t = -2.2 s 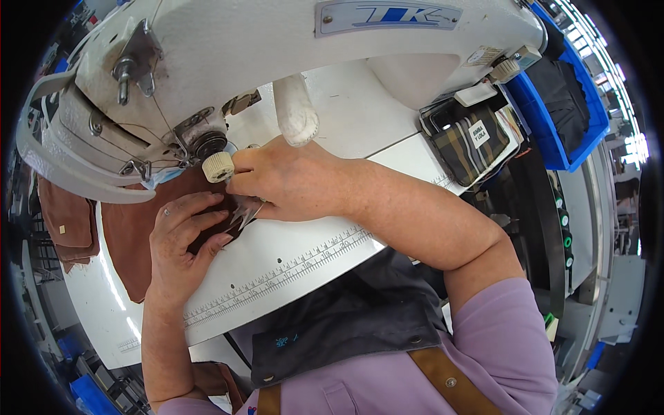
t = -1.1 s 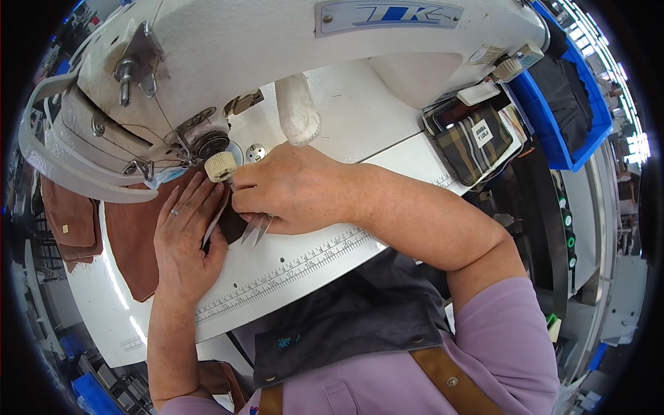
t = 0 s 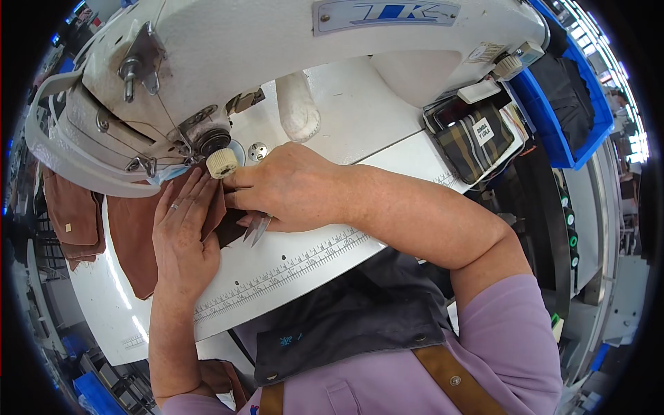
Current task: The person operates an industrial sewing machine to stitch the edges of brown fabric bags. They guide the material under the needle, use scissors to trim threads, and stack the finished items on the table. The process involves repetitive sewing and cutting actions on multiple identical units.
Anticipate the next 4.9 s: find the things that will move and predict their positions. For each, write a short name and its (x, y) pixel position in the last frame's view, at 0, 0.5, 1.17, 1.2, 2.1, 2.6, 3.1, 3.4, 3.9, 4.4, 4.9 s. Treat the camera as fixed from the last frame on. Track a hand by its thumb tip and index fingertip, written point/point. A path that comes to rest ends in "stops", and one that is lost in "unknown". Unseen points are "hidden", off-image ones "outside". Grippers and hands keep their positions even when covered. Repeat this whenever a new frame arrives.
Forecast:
metal thread snips: (258, 225) (261, 236) (267, 242) (267, 242) (261, 236) (253, 230) (273, 193) (278, 218) (263, 240) (257, 241) (277, 229)
left hand: (197, 223)/(210, 178) (202, 214)/(213, 180) (222, 232)/(225, 219) (222, 231)/(224, 220) (224, 235)/(221, 225) (223, 228)/(219, 225) (227, 221)/(222, 215) (230, 228)/(226, 221) (220, 230)/(220, 229) (213, 226)/(215, 232) (225, 236)/(227, 232)
right hand: (253, 220)/(239, 204) (259, 229)/(256, 215) (263, 239)/(257, 227) (263, 237)/(256, 225) (257, 227)/(250, 217) (250, 216)/(250, 212) (251, 208)/(245, 201) (256, 210)/(247, 206) (253, 218)/(246, 213) (251, 219)/(245, 214) (259, 212)/(248, 207)

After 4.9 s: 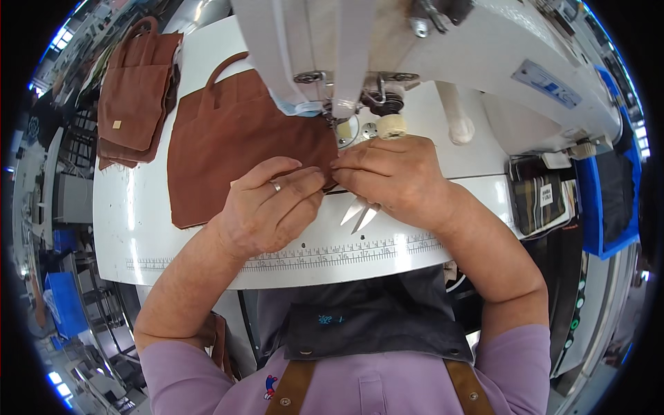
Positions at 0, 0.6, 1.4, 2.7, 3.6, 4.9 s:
brown fabric bag: (244, 140) (244, 141) (237, 114) (228, 183) (245, 197) (268, 214)
metal thread snips: (366, 209) (370, 213) (367, 172) (363, 163) (364, 157) (367, 281)
left hand: (307, 195)/(314, 192) (302, 207)/(331, 185) (295, 162)/(326, 151) (310, 188)/(325, 143) (331, 171)/(326, 129) (305, 284)/(316, 279)
right hand: (353, 187)/(348, 178) (356, 197)/(351, 188) (355, 165)/(345, 149) (355, 159)/(341, 137) (357, 153)/(349, 135) (332, 287)/(346, 297)

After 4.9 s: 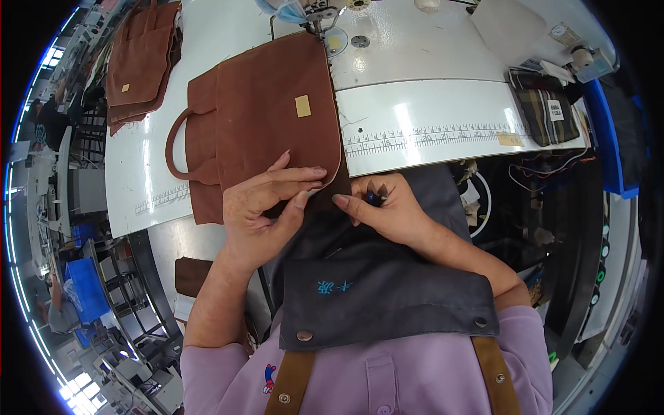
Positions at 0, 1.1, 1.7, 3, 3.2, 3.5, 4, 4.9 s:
brown fabric bag: (265, 124) (266, 129) (265, 129) (267, 120) (262, 116) (261, 112) (265, 113) (255, 112)
metal thread snips: (375, 195) (375, 199) (374, 203) (356, 239) (343, 246) (339, 244) (345, 243) (372, 237)
left hand: (305, 193)/(316, 186) (323, 207)/(334, 199) (320, 205)/(329, 199) (311, 214)/(322, 208) (292, 188)/(297, 170) (260, 182)/(269, 158) (265, 222)/(292, 191) (327, 151)/(336, 105)
right hand: (337, 203)/(353, 215) (339, 207)/(347, 216) (336, 209)/(350, 220) (349, 201)/(342, 190) (342, 203)/(336, 194) (337, 205)/(330, 196) (344, 211)/(339, 201) (359, 204)/(349, 195)

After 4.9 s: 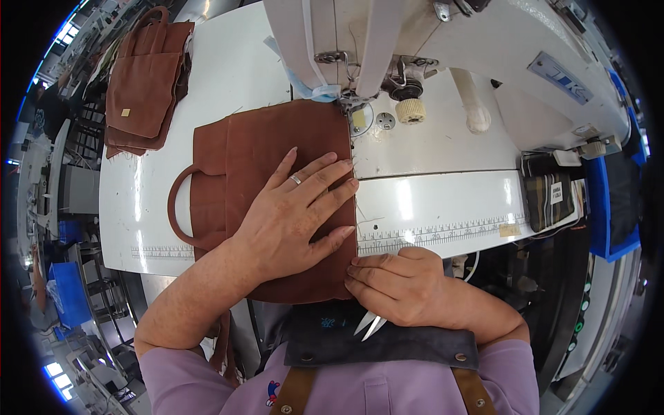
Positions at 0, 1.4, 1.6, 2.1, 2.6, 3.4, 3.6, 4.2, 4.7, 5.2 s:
brown fabric bag: (268, 182) (258, 112) (258, 109) (265, 102) (255, 79) (225, 112) (229, 112) (226, 115) (233, 107) (233, 113)
metal thread snips: (373, 320) (368, 179) (366, 178) (384, 179) (380, 156) (358, 156) (353, 152) (351, 152) (376, 147) (377, 147)
left hand: (336, 229)/(352, 185) (324, 111)/(331, 92) (317, 109)/(323, 91) (327, 169)/(341, 155) (326, 129)/(337, 115) (309, 135)/(328, 118) (305, 135)/(325, 116) (311, 146)/(327, 114) (316, 144)/(332, 114) (315, 142)/(333, 115)
right hand: (363, 287)/(355, 281) (355, 162)/(363, 160) (354, 162)/(358, 158) (365, 168)/(360, 156) (364, 145)/(357, 126) (356, 145)/(351, 131) (352, 145)/(356, 134) (352, 143)/(354, 132) (367, 141)/(372, 131) (367, 139)/(372, 130)

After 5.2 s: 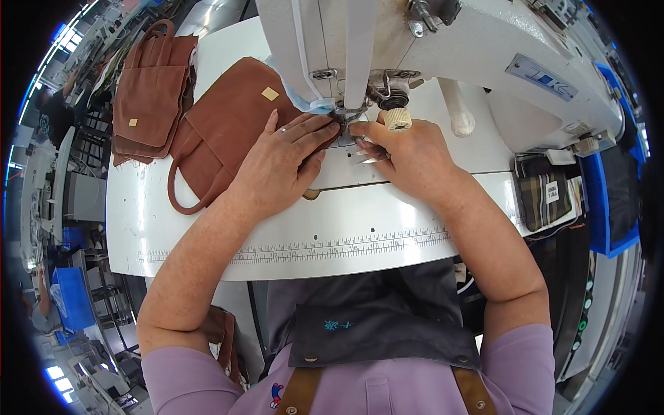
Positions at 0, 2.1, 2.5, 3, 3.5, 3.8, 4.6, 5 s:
brown fabric bag: (237, 124) (256, 193) (259, 191) (258, 183) (260, 161) stops
metal thread snips: (373, 155) (379, 169) (361, 180) (361, 162) (359, 131) (367, 134) (370, 189) (373, 190)
left hand: (315, 152)/(331, 125) (336, 192)/(320, 192) (328, 192)/(333, 178) (330, 184)/(339, 167) (330, 144)/(334, 130) (329, 156)/(334, 135) (324, 185)/(336, 164) (331, 195)/(337, 161)
right hand: (363, 147)/(369, 138) (373, 173)/(375, 163) (377, 182)/(379, 178) (372, 169)/(378, 167) (363, 137)/(366, 128) (366, 142)/(370, 128) (373, 190)/(370, 177) (373, 187)/(361, 166)

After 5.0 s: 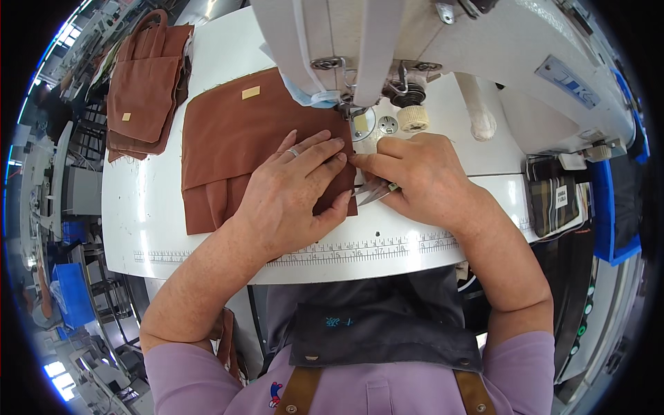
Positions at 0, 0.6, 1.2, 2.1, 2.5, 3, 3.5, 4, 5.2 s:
brown fabric bag: (257, 154) (250, 117) (220, 123) (229, 219) (237, 208) (175, 308) (201, 311) (185, 322) (185, 322)
metal thread snips: (378, 189) (372, 159) (357, 154) (375, 150) (413, 124) (422, 112) (429, 116) (412, 138) (403, 151)
brown bag panel with handle: (142, 89) (142, 89) (142, 89) (142, 89) (142, 89) (142, 89) (142, 89) (142, 89) (74, 112)
left hand: (333, 193)/(340, 157) (326, 137)/(330, 116) (312, 129)/(311, 105) (151, 261)/(136, 250) (198, 271)/(211, 266) (152, 339)/(165, 343) (173, 334)/(181, 341) (114, 214)/(103, 209) unknown
right hand: (379, 185)/(366, 163) (374, 162)/(365, 139) (363, 153)/(366, 139) (372, 147)/(363, 131) (404, 125)/(381, 106) (412, 113)/(394, 98) (414, 115)/(396, 102) (407, 142)/(381, 120) (392, 148)/(376, 131)

